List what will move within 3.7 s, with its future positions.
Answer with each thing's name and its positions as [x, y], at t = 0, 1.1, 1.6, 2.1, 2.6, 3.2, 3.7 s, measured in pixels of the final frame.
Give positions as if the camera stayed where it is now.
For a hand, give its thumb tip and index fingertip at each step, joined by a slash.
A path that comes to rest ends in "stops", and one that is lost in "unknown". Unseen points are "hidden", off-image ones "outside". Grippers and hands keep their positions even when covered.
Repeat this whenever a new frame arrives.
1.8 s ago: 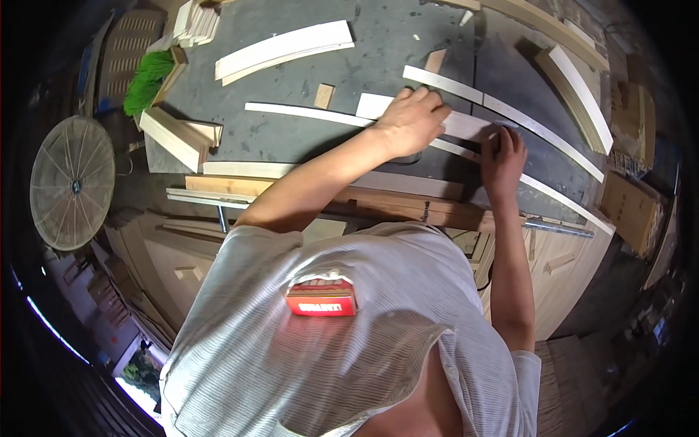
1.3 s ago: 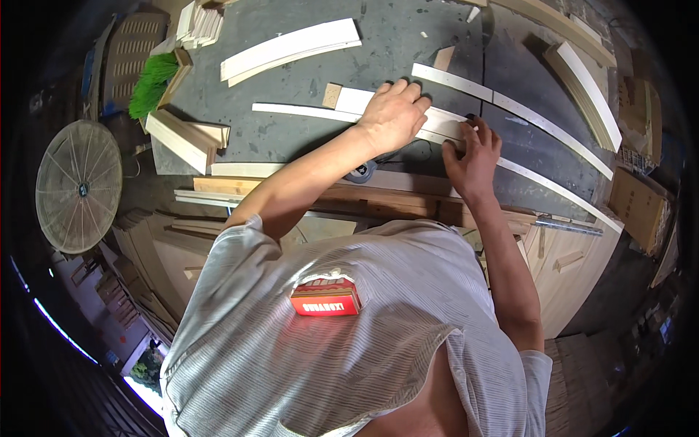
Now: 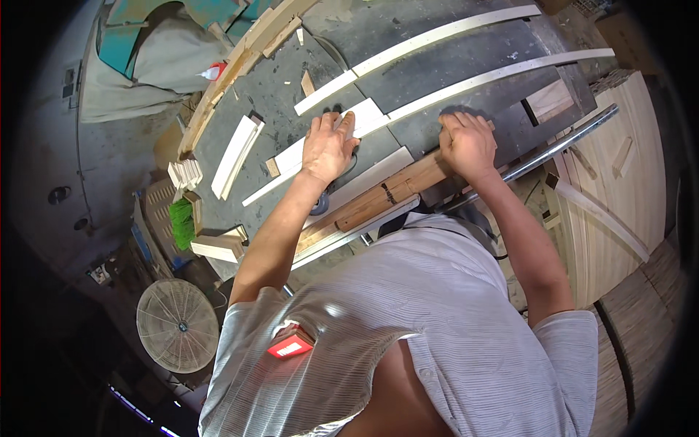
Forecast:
pale wooden slat: [329, 138] [327, 135] [329, 136] [318, 139] [229, 157] stops
pale wooden slat: outside outside outside outside [416, 10] [346, 123] [328, 139]
left hand: [354, 140]/[349, 113] [350, 131]/[347, 104] [358, 137]/[351, 110] [344, 123]/[342, 110] [257, 138]/[234, 120] [269, 134]/[256, 120] [359, 142]/[346, 116]
right hand: [446, 129]/[443, 121] [442, 123]/[439, 116] [450, 130]/[447, 123] outside [461, 26]/[442, 6] [399, 103]/[391, 87] [380, 125]/[375, 102]

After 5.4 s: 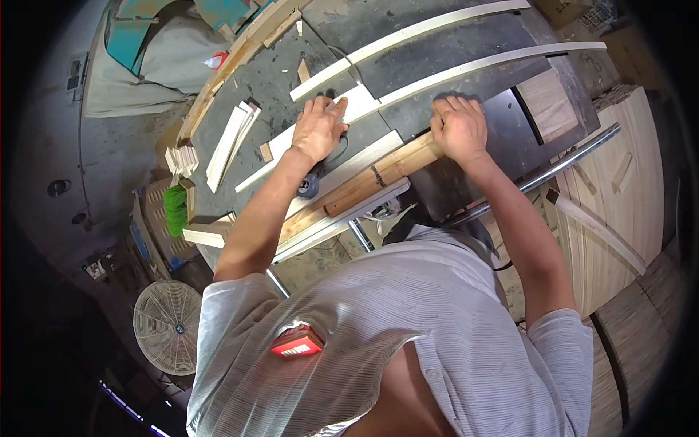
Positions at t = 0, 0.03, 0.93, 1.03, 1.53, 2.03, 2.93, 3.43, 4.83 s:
pale wooden slat: [321, 126] [321, 126] [320, 123] [321, 123] [304, 115] [218, 141] stops
pale wooden slat: outside outside outside outside outside outside [339, 110] [320, 126] [319, 125]
dark sliding saw table with wooden rails: [292, 104] [292, 104] [295, 103] [297, 104] [301, 113] [301, 113] [301, 113] [301, 113] [313, 117]
left hand: [341, 127]/[343, 100] [341, 126]/[343, 99] [346, 125]/[345, 99] [348, 124]/[345, 98] [328, 104]/[324, 93] [245, 126]/[228, 109] [347, 110]/[343, 93] [345, 129]/[333, 107] [363, 130]/[351, 104]
right hand: [437, 113]/[436, 109] [437, 113]/[436, 109] [440, 117]/[439, 110] [442, 119]/[441, 112] [446, 92]/[441, 81] outside [398, 76]/[392, 64] [371, 121]/[366, 96] [462, 122]/[452, 114]

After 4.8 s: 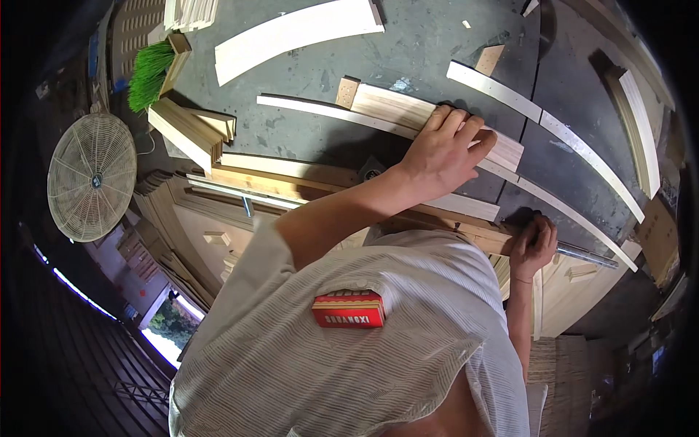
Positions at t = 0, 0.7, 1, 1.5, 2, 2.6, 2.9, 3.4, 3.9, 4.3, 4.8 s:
pale wooden slat: [442, 122] [443, 118] [442, 115] [442, 113] [446, 121] [460, 130] [343, 69] [279, 35] stops
pale wooden slat: [644, 131] [644, 131] [644, 131] [644, 131] [644, 131] [636, 113] [627, 104] [506, 132] [479, 119] [442, 114] [432, 111]
dark sliding saw table with wooden rails: [426, 80] [431, 62] [429, 57] [430, 53] [432, 62] [424, 69] stops
left hand: [471, 162]/[490, 135] [465, 144]/[486, 120] [465, 137]/[486, 113] [466, 130]/[486, 104] [470, 139]/[486, 108] [491, 127]/[500, 88] [404, 80]/[409, 30] [318, 36]/outside [477, 134]/[492, 108] [456, 135]/[465, 107] [464, 153]/[488, 126]
right hand: [533, 224]/[536, 215] [528, 207]/[532, 203] [531, 203]/[533, 197] [532, 201]/[534, 195] [527, 208]/[531, 206] [622, 142]/[645, 131] [638, 143]/[639, 132] [537, 178]/[543, 158] [549, 163]/[557, 150] [511, 160]/[516, 142] [486, 160]/[498, 141]

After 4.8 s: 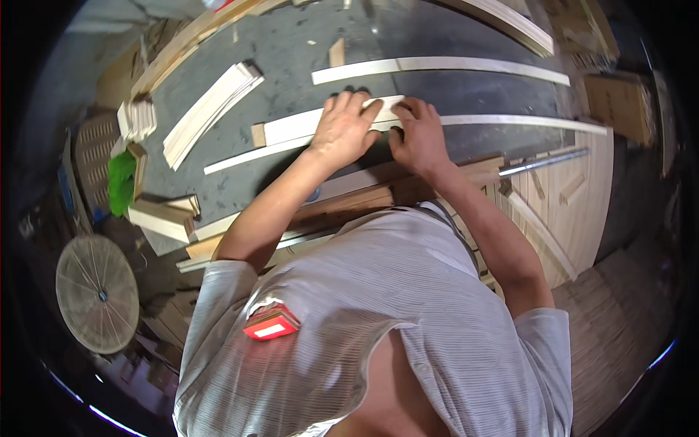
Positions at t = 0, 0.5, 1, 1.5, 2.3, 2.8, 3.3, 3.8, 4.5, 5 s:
pale wooden slat: [334, 118] [341, 118] [343, 117] [344, 116] [339, 117] [341, 116] [343, 98] [231, 138] [199, 114] [198, 112]
pale wooden slat: [511, 16] [511, 16] [511, 16] [511, 16] [511, 16] [511, 16] [500, 11] [496, 16] [369, 97] [355, 115]
dark sliding saw table with wooden rails: [310, 90] [309, 87] [304, 81] [300, 75] [298, 70] [305, 80] [313, 89] stops
left hand: [375, 135]/[379, 102] [372, 132]/[381, 105] [368, 123]/[376, 98] [365, 118]/[375, 93] [365, 115]/[373, 89] [366, 114]/[364, 86] [364, 87]/[365, 65] [196, 112]/[288, 71] [233, 102]/[217, 78] [347, 121]/[343, 94]
right hand: [396, 129]/[395, 109] [460, 153]/[459, 143] [457, 143]/[455, 134] [454, 139]/[452, 132] [453, 138]/[452, 133] [454, 152]/[455, 144] [501, 23]/outside [514, 48]/[515, 31] [391, 109]/[385, 86] [406, 111]/[399, 93]

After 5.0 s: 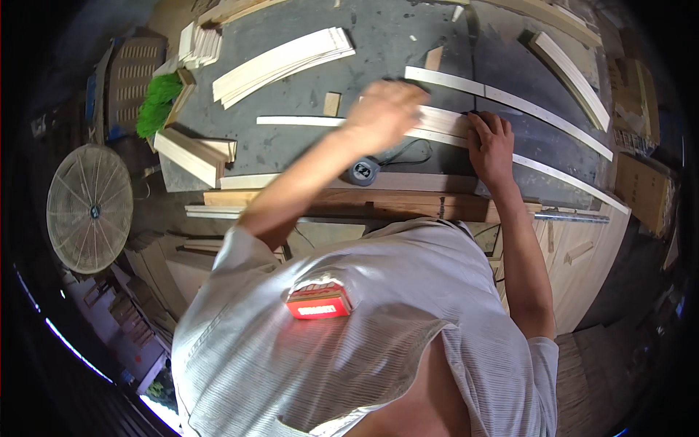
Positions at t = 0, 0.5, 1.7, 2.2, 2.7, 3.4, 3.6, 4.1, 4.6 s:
pale wooden slat: [424, 119] [409, 116] [422, 116] [420, 118] [417, 115] [419, 115] [419, 116] [348, 80] [277, 58]
pale wooden slat: [580, 78] [580, 78] [580, 78] [580, 78] [580, 78] [580, 78] [580, 78] [580, 86] [456, 113]
dark sliding saw table with wooden rails: [386, 83] [386, 83] [390, 70] [394, 68] [394, 68] [404, 76] stops
left hand: [419, 122]/[425, 96] [427, 143]/[434, 111] [434, 133]/[452, 115] [432, 126]/[450, 109] [433, 120]/[450, 103] [442, 119]/[450, 98] [442, 121]/[446, 110] [415, 96]/[409, 53] [318, 63]/[311, 28]
right hand: [471, 133]/[470, 114] [441, 141]/[452, 114] [499, 180]/[501, 174] [502, 175]/[502, 169] [503, 171]/[502, 165] [504, 182]/[507, 173] [555, 122]/[567, 109] [590, 108]/[591, 96] [477, 134]/[476, 111]

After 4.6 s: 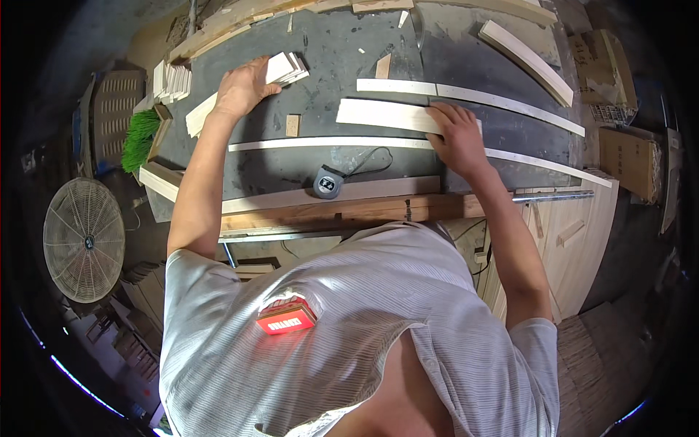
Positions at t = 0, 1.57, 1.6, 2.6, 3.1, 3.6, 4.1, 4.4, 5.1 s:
pale wooden slat: [410, 117] [364, 128] [364, 129] [361, 118] [358, 114] [361, 117] [361, 125] [358, 117] [236, 94]
pale wooden slat: [532, 58] [532, 58] [532, 58] [532, 58] [532, 58] [532, 58] [532, 58] [525, 55] [438, 118]
dark sliding saw table with wooden rails: [346, 95] [346, 95] [346, 95] [345, 85] [341, 81] [342, 82] [347, 91] stops
left hand: [277, 90]/[267, 57] [396, 149]/[406, 120] [395, 149]/[405, 121] [389, 136]/[402, 112] [388, 131]/[401, 106] [393, 136]/[402, 110] [393, 123]/[399, 109] [408, 132]/[410, 96] [272, 87]/[265, 54]
right hand: [434, 133]/[430, 111] [455, 165]/[459, 146] [468, 169]/[472, 153] [467, 168]/[468, 162] [469, 165]/[468, 158] [467, 170]/[469, 164] [473, 170]/[475, 162] [522, 80]/[533, 57] [472, 140]/[470, 116]

